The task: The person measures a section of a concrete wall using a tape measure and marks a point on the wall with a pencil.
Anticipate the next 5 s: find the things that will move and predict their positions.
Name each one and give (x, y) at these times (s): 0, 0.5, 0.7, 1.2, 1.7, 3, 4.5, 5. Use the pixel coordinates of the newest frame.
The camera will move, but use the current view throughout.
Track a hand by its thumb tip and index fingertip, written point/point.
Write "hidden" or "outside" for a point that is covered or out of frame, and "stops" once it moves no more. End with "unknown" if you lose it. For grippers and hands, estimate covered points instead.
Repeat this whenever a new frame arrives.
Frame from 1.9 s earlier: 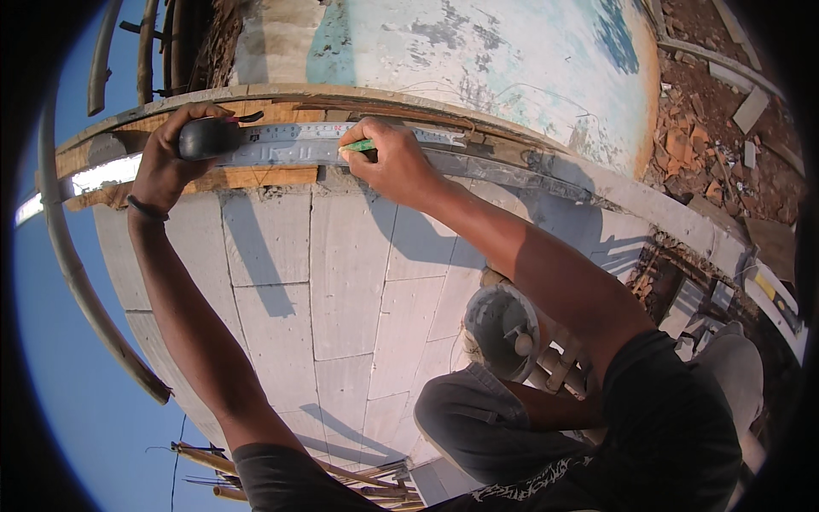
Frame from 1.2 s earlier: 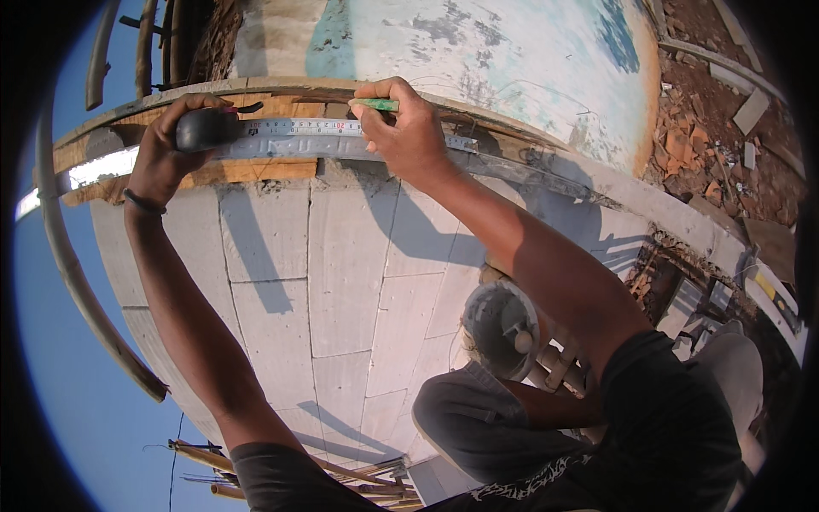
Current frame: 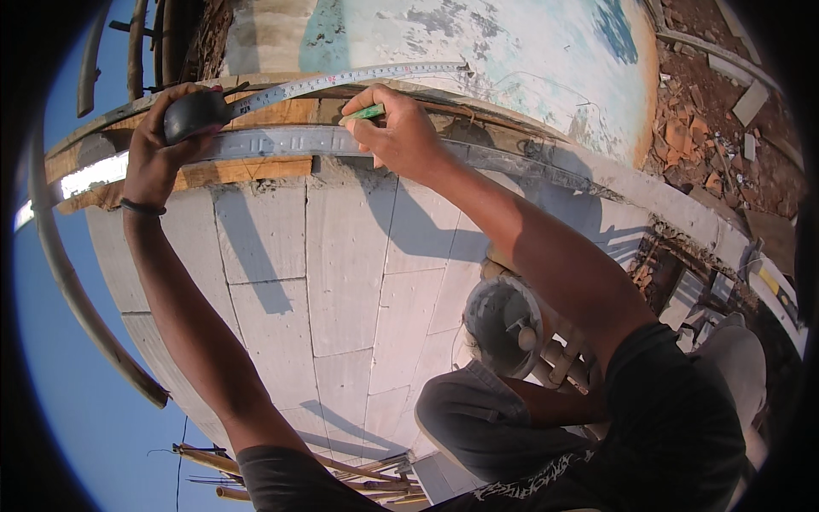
black tape measure: (196, 115) (192, 120) (192, 120) (198, 107) (218, 119) (220, 117) (217, 124) (218, 124)
short green pencil: (363, 114) (357, 103) (354, 105) (364, 104) (379, 125) (380, 113) (370, 121) (368, 122)
left hand: (204, 139)/(198, 90) (204, 141)/(196, 92) (202, 142)/(195, 93) (212, 126)/(207, 79) (220, 139)/(211, 88) stops
right hand: (349, 124)/(350, 116) (342, 122)/(343, 118) (341, 124)/(341, 119) (355, 121)/(352, 114) (361, 135)/(363, 124) (358, 118)/(360, 113) (356, 130)/(356, 121) (354, 132)/(354, 124)

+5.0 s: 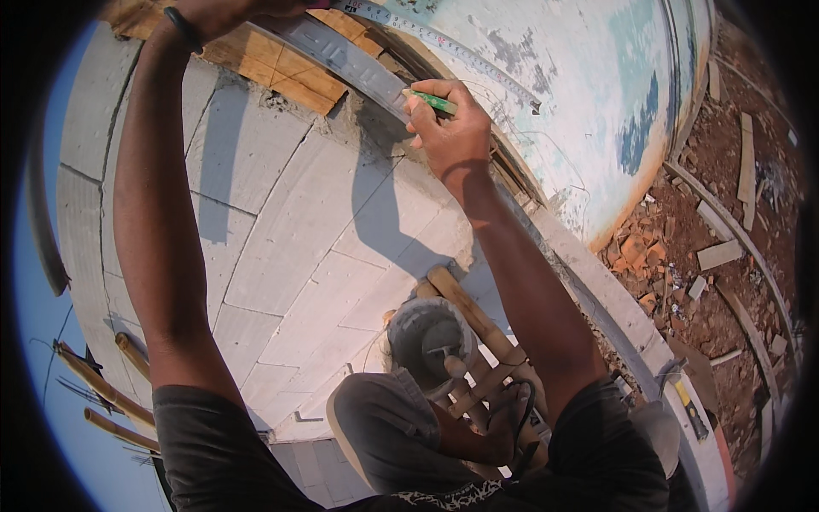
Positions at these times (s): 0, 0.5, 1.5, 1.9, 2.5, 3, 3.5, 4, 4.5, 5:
black tape measure: (314, 3) outside (478, 378) (522, 379) (492, 357) (545, 365) (644, 275) (671, 297) (614, 286) (624, 282)
short green pencil: (431, 101) (547, 85) (591, 64) (687, 178) hidden hidden (646, 315) hidden hidden hidden
left hand: (310, 18)/outside (308, 9)/outside (460, 382)/(497, 359) (505, 389)/(547, 365) (475, 373)/(515, 345) (528, 373)/(571, 340) (626, 308)/(637, 241) (647, 321)/(663, 246) (610, 324)/(614, 230) (618, 315)/(624, 233)
right hand: (414, 101)/(416, 94) (532, 67)/(528, 58) (565, 42)/(548, 46) (661, 174)/(658, 177) (588, 378)/(575, 383) (571, 400)/(549, 371) (679, 256)/(617, 263) (688, 257)/(656, 250) (638, 240)/(603, 248) (645, 247)/(604, 266)

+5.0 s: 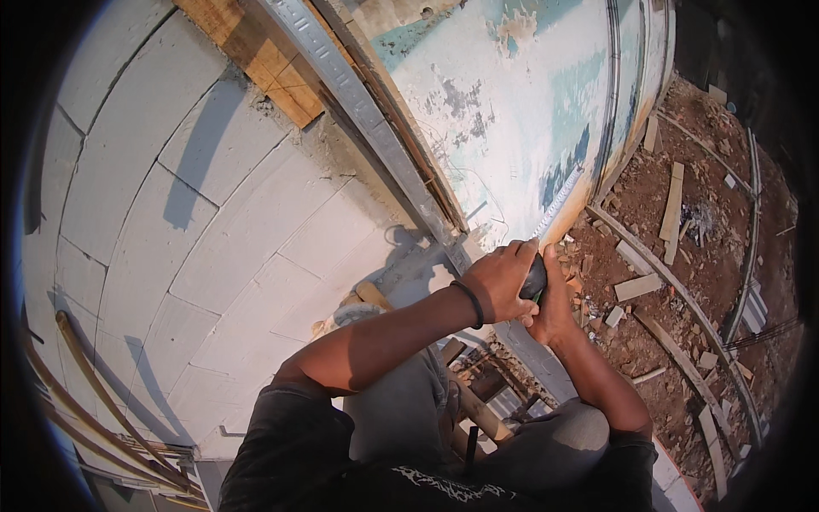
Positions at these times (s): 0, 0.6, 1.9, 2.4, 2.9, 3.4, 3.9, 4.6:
black tape measure: (532, 278) (554, 271) outside hidden hidden hidden hidden (210, 18)
left hand: (529, 305)/(532, 242) (548, 286)/(562, 239) unknown
right hand: (548, 250)/(516, 265) (573, 250)/(546, 254) outside unknown

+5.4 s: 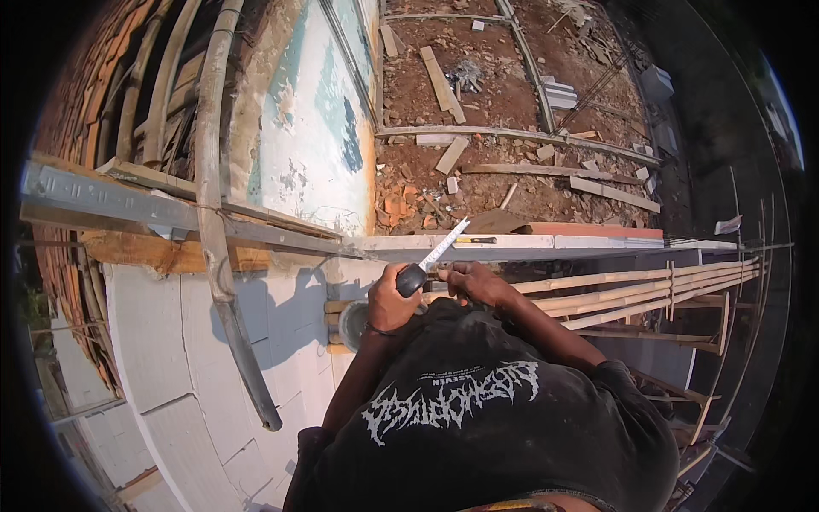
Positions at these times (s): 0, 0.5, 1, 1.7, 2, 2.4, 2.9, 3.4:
black tape measure: (409, 279) (427, 274) (446, 253) (452, 228) (436, 207) (458, 209) hidden hidden
left hand: (421, 287)/(407, 266) (431, 291)/(431, 266) (454, 272)/(452, 235) (462, 247)/(460, 219) (449, 222)/(445, 200) (473, 227)/(466, 203) (475, 218)/(466, 193) (420, 196)/(406, 169)
right hand: (444, 274)/(445, 286) (436, 294)/(440, 267) (447, 278)/(459, 256) (511, 262)/(510, 269) (524, 328)/(521, 328) (507, 391)/(501, 395) (529, 364)/(523, 369) (524, 342)/(520, 343)

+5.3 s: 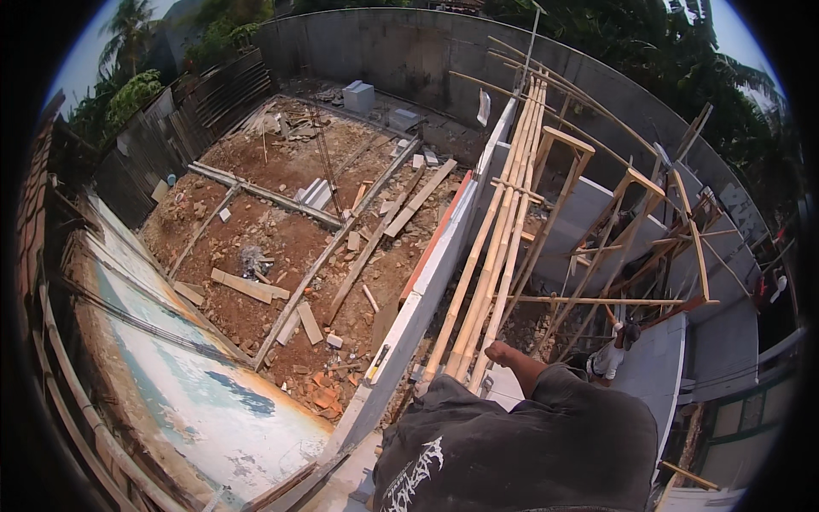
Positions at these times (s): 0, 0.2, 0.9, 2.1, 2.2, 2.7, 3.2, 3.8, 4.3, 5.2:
black tape measure: hidden hidden hidden (302, 505) (323, 499) (290, 485) (266, 493) (210, 503) outside outside
short green pencil: hidden hidden hidden hidden (336, 470) (308, 473) (283, 474) (277, 459) (268, 475) (264, 488)
right hand: (484, 359)/(486, 358) (465, 351)/(468, 353) (357, 382)/(364, 386) (328, 484)/(302, 479) (346, 489)/(323, 483) (309, 483)/(284, 470) (286, 488)/(269, 476) (279, 469)/(274, 467) (273, 486)/(271, 486) (271, 493)/(269, 493)

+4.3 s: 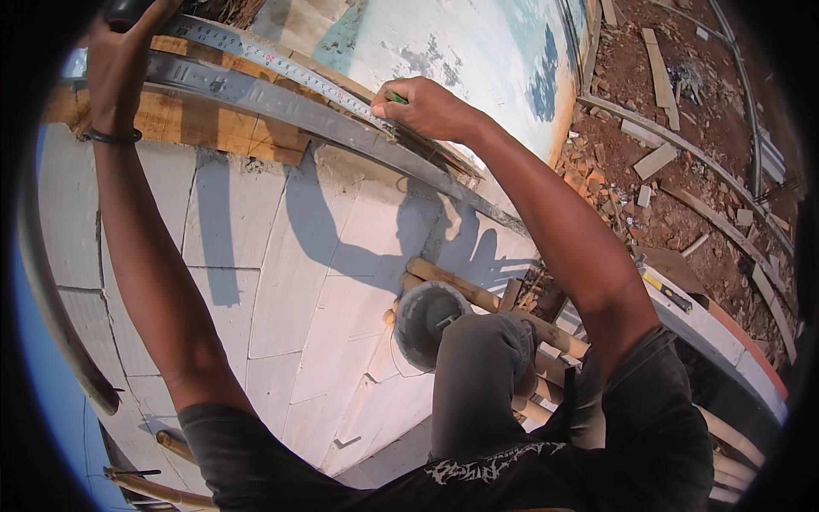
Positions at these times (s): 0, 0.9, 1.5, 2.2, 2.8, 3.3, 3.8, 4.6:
black tape measure: (128, 10) (126, 21) (123, 34) (118, 38) (120, 32) (135, 31) (137, 26) (139, 23)
short green pencil: (397, 97) (364, 98) (374, 103) (390, 86) (385, 68) (298, 75) (282, 83) (277, 83)
right hand: (370, 112)/(374, 111) (354, 114)/(357, 112) (363, 125)/(362, 118) (372, 97)/(374, 99) (375, 69)/(368, 74) (283, 85)/(283, 75) (268, 95)/(274, 82) (264, 93)/(271, 78)

